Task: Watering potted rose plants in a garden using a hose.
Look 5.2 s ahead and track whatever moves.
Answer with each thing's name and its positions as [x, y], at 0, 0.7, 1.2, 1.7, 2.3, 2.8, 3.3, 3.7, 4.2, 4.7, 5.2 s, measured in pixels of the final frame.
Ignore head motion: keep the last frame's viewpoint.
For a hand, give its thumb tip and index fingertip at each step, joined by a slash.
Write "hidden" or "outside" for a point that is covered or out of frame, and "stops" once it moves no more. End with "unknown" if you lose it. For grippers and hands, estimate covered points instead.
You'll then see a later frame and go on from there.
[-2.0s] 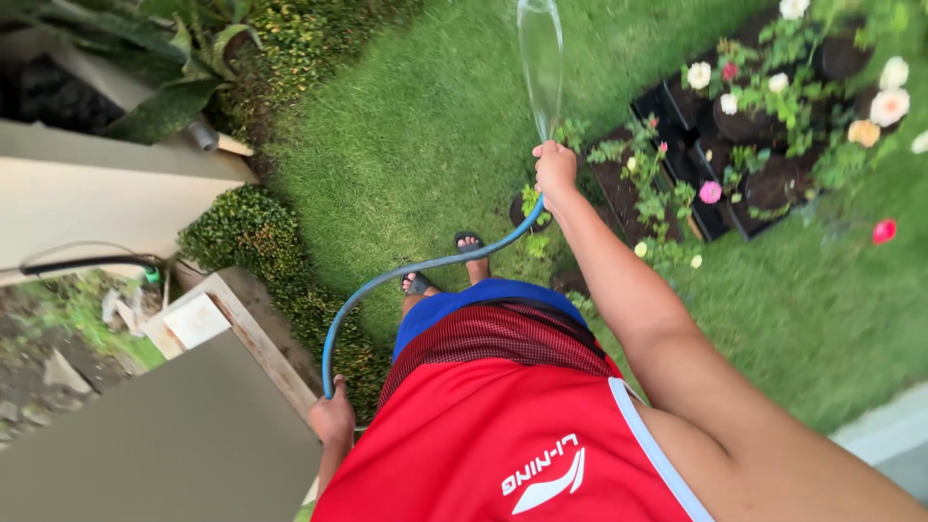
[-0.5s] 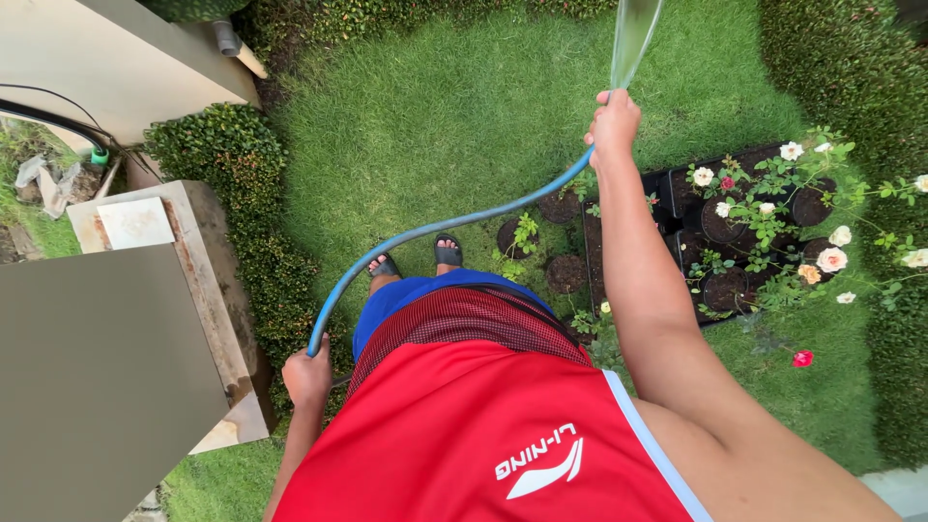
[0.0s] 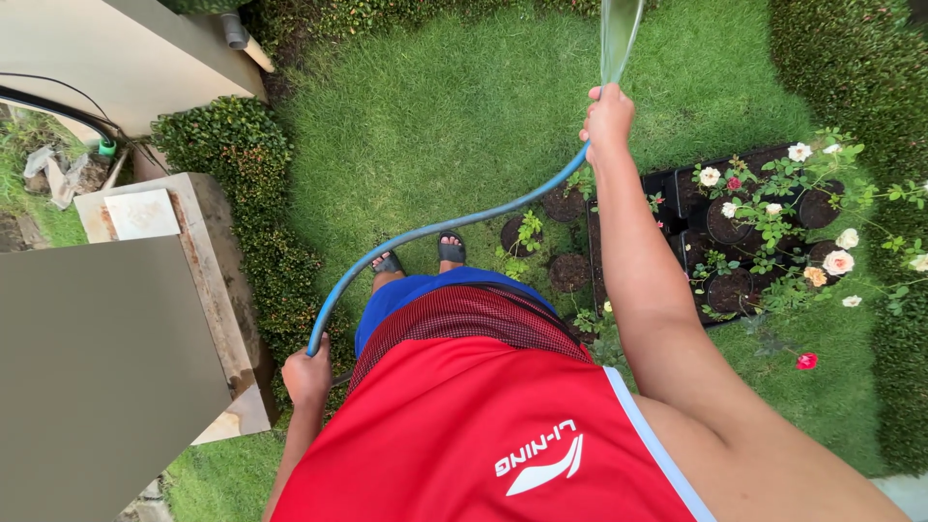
blue garden hose: [435, 228] [440, 242] [444, 236] [444, 240] [451, 236] [461, 229] [440, 243] [423, 252] [418, 252] [397, 277] [365, 311]
left hand: [325, 335]/[323, 361] [322, 333]/[319, 359] [325, 332]/[319, 359] [324, 329]/[319, 357] [328, 325]/[320, 354] [338, 321]/[329, 345] [324, 334]/[317, 357] [317, 348]/[310, 371] [315, 366]/[311, 386] [297, 388]/[299, 412] [270, 414]/[273, 436]
right hand: [609, 87]/[594, 93] [609, 133]/[593, 144] [625, 135]/[611, 139] [621, 139]/[606, 146] [645, 146]/[628, 150] [666, 124]/[649, 127] [616, 145]/[602, 150] [585, 134]/[572, 141] [569, 108]/[557, 115] [551, 146]/[538, 157] [507, 184]/[497, 193]

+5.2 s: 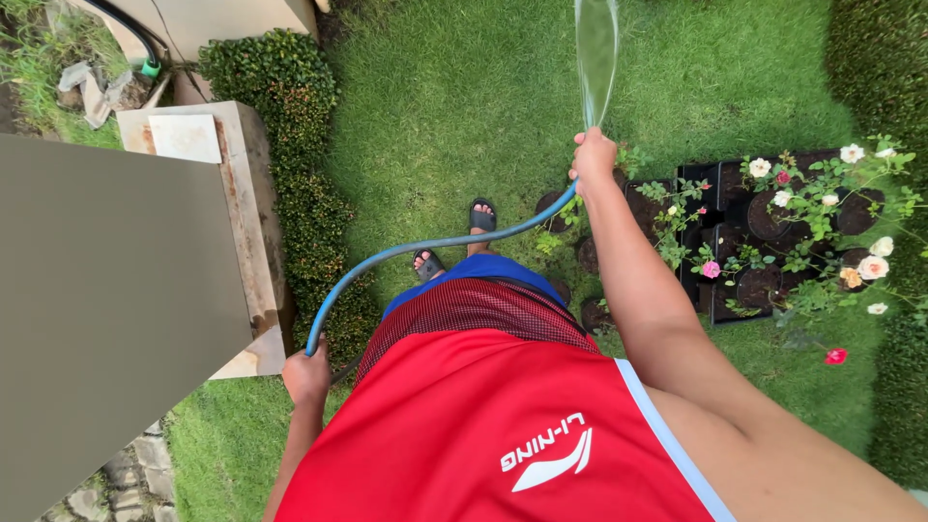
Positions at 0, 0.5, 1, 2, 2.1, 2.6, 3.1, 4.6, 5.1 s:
blue garden hose: [432, 244] [413, 257] [401, 264] [403, 254] [402, 254] [399, 264] [389, 279] [429, 263] [425, 258]
left hand: [323, 337]/[321, 360] [309, 354]/[307, 377] [304, 359]/[304, 380] [304, 351]/[305, 373] [305, 351]/[305, 375] [305, 359]/[308, 383] [302, 370]/[307, 393] [361, 378]/[368, 400] [361, 375]/[368, 398]
right hand: [593, 130]/[580, 138] [573, 124]/[559, 132] [566, 130]/[552, 136] [576, 121]/[561, 127] [577, 117]/[562, 124] [558, 132]/[545, 142] [522, 151]/[512, 163] [509, 99]/[503, 116] [502, 98]/[496, 112]

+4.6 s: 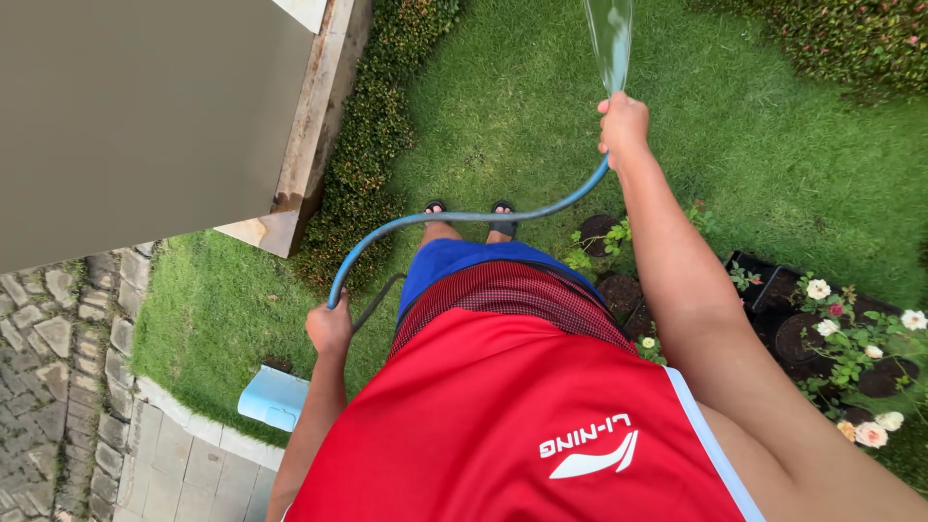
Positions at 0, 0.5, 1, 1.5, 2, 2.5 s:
right hand: [618, 95]/[603, 109] [612, 91]/[598, 101] [590, 85]/[578, 98] [581, 105]/[572, 119] [617, 78]/[604, 92] [618, 87]/[606, 101]

